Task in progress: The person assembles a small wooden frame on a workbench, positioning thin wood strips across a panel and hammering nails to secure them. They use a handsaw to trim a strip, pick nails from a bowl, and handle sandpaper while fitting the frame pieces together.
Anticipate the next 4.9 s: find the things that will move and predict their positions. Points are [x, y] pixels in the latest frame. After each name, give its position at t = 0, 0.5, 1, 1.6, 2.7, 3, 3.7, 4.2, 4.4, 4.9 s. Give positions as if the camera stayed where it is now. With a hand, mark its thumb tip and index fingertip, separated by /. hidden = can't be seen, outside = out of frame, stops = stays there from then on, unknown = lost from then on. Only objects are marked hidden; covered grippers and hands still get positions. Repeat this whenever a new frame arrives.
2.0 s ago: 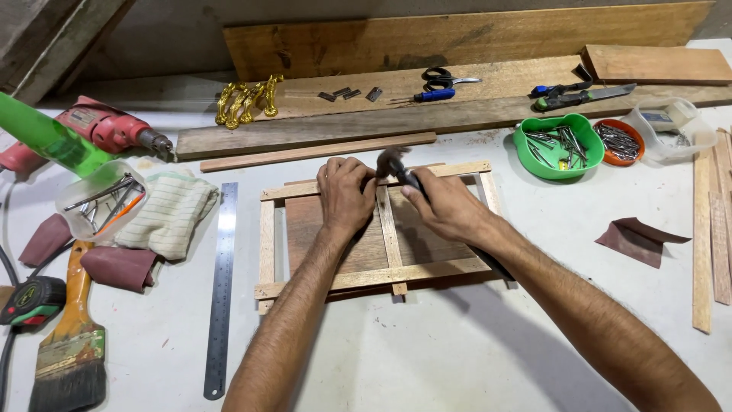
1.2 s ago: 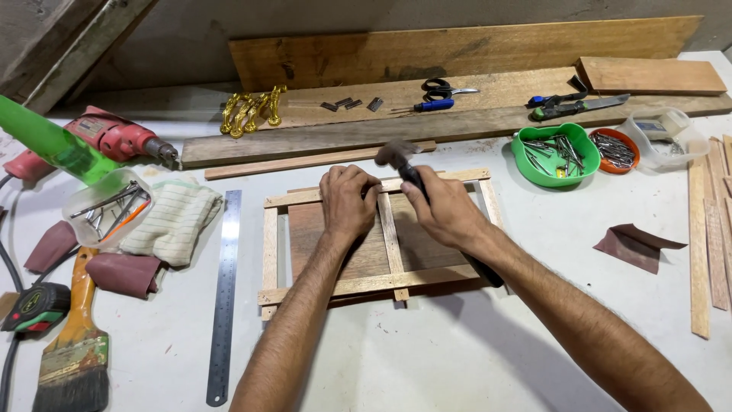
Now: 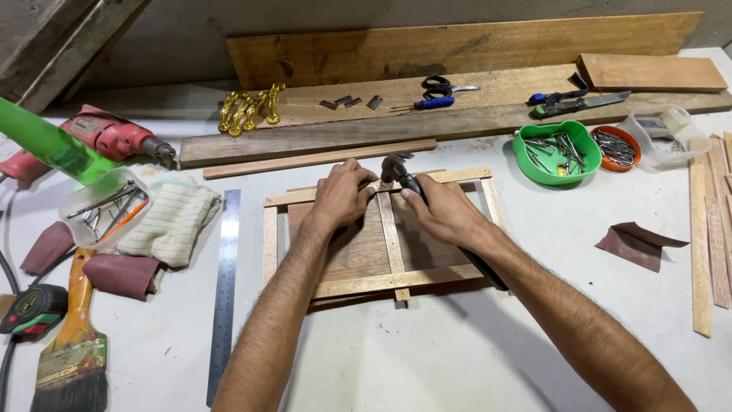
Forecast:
claw hammer with black handle: [444, 223] [439, 220] [488, 228] [618, 303] [624, 318] stops
left hand: [374, 194]/[373, 182] [377, 194]/[373, 184] [372, 192]/[374, 178] [550, 259]/[561, 227] [364, 204]/[364, 179] [373, 199]/[369, 181] stops
right hand: [407, 193]/[414, 199] [403, 188]/[407, 184] [452, 185]/[459, 198] [582, 272]/[601, 268] [396, 193]/[389, 176] [389, 193]/[386, 182] [388, 189]/[387, 179] [393, 189]/[389, 181] [391, 189]/[388, 181] [384, 192]/[381, 179]

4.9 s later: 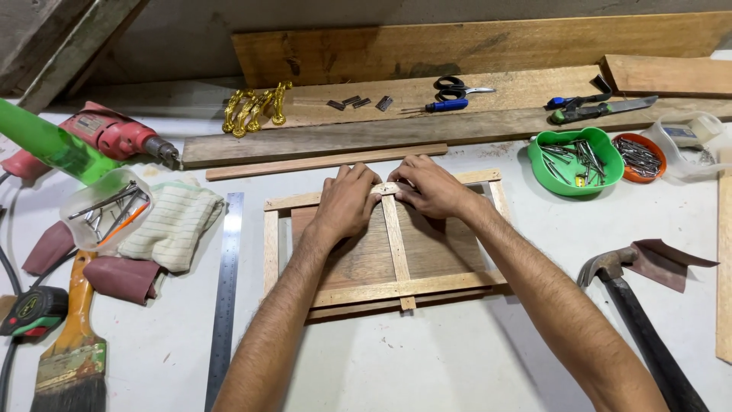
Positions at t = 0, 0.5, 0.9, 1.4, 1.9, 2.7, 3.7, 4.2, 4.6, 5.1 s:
left hand: [380, 197]/[376, 184] [382, 256]/[373, 245] [382, 292]/[374, 275] [382, 291]/[375, 275] [389, 304]/[376, 274] [392, 302]/[377, 272] [393, 258]/[369, 188] [377, 243]/[350, 182] [246, 263]/[213, 258] [238, 277]/[221, 278]
right hand: [395, 194]/[393, 180] [417, 265]/[420, 239] [418, 300]/[422, 267] [410, 300]/[422, 266] [408, 309]/[419, 272] [412, 307]/[419, 269] [411, 255]/[418, 182] [397, 242]/[401, 176] [293, 251]/[287, 211] [275, 268]/[272, 228]

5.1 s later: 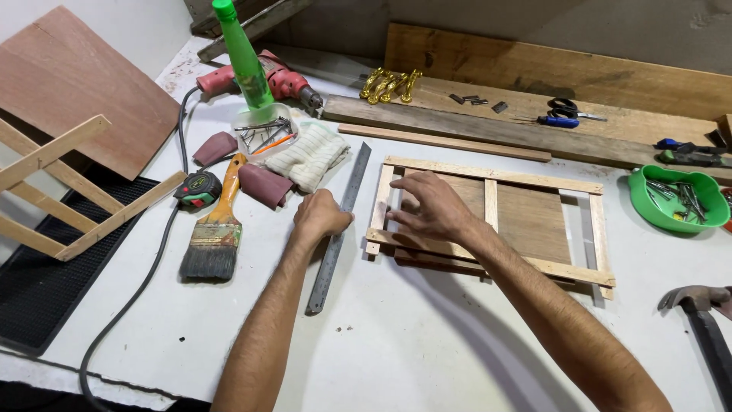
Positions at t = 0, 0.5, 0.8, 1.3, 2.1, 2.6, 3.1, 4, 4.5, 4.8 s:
steel ruler: [341, 224] [366, 202] [471, 177] [551, 210] [624, 235] [518, 192] [472, 185] [476, 194] stops
left hand: [352, 220]/[336, 218] [372, 182]/[356, 186] [478, 167]/[460, 176] [534, 174]/[533, 166] [527, 175]/[518, 174] [388, 158]/[378, 156] [377, 166]/[373, 164] [384, 176]/[380, 175] stops
right hand: [391, 218]/[394, 186] [420, 206]/[421, 187] [482, 207]/[461, 189] [581, 237]/[561, 230] [614, 251]/[632, 217] [517, 206]/[520, 183] [471, 197]/[471, 178] [511, 212]/[514, 194] [500, 209]/[501, 193] [499, 208]/[501, 192]

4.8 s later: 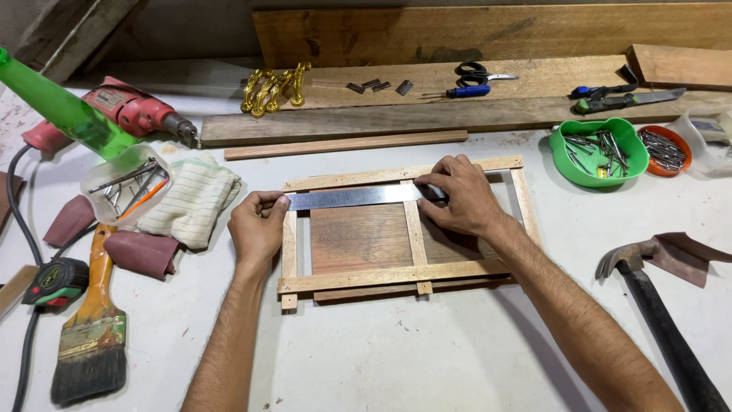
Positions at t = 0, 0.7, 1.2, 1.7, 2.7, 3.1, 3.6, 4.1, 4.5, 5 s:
steel ruler: [396, 195] [395, 195] [394, 195] [390, 192] [394, 191] [394, 190] [403, 246] [406, 254] [406, 256] [418, 242]
left hand: [285, 200]/[282, 200] [284, 199]/[281, 200] [284, 199]/[282, 200] [276, 197]/[278, 198] [281, 200]/[280, 198] [275, 200]/[275, 203] [277, 257]/[276, 255] [284, 268]/[280, 261] [285, 273]/[276, 266] [297, 234]/[293, 235]
right hand: [422, 202]/[420, 183] [420, 202]/[419, 183] [419, 202]/[417, 183] [419, 201]/[418, 182] [419, 200]/[418, 181] [423, 203]/[424, 182] [440, 262]/[441, 243] [438, 270]/[437, 248] [436, 270]/[432, 248] [468, 261]/[467, 241]

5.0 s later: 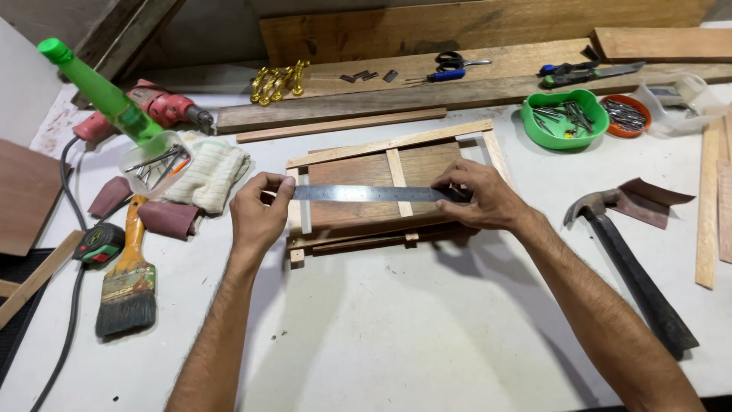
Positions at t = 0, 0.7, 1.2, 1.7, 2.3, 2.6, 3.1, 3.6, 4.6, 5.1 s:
steel ruler: [397, 195] [672, 201] [708, 244] [697, 244] [671, 242] stops
frame of thin wood strips: [399, 184] [399, 184] [399, 184] [399, 184] [399, 184] [399, 184] [387, 174] [390, 164] stops
left hand: [291, 181]/[289, 185] [621, 174]/[623, 129] [692, 238]/[704, 210] [671, 224]/[692, 201] [476, 148]/[480, 121] [349, 167]/[334, 143] [318, 188]/[291, 174] [329, 178]/[307, 166] [282, 170]/[276, 173] [288, 171]/[285, 173]
right hand: [439, 204]/[437, 188] [676, 236]/[699, 204] [700, 256]/[725, 241] [681, 243]/[709, 227] [489, 173]/[499, 147] [427, 184]/[441, 162] [433, 181]/[456, 175] [432, 174]/[453, 172] [398, 205]/[403, 179] [410, 205]/[413, 193]

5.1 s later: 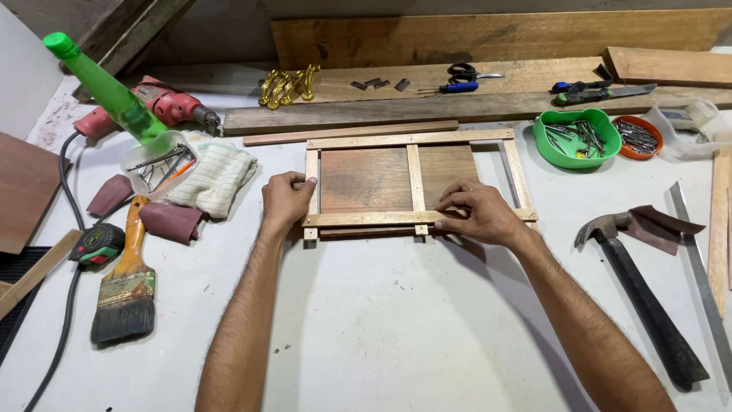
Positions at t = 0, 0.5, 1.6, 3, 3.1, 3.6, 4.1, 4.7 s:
frame of thin wood strips: [416, 179] [419, 178] [420, 181] [415, 192] [414, 195] [415, 195] [416, 190] [415, 180]
left hand: [311, 183]/[307, 185] [318, 184]/[313, 187] [319, 185]/[314, 187] [418, 183]/[412, 156] [418, 183]/[412, 157] [420, 184]/[413, 156] [420, 182]/[411, 154] [419, 243]/[408, 192]
right hand: [437, 227]/[440, 214] [437, 223]/[439, 210] [422, 244]/[420, 207] [451, 146]/[454, 121] [449, 149]/[452, 130] [448, 149]/[452, 135] [439, 190]/[443, 172] [436, 236]/[435, 210]

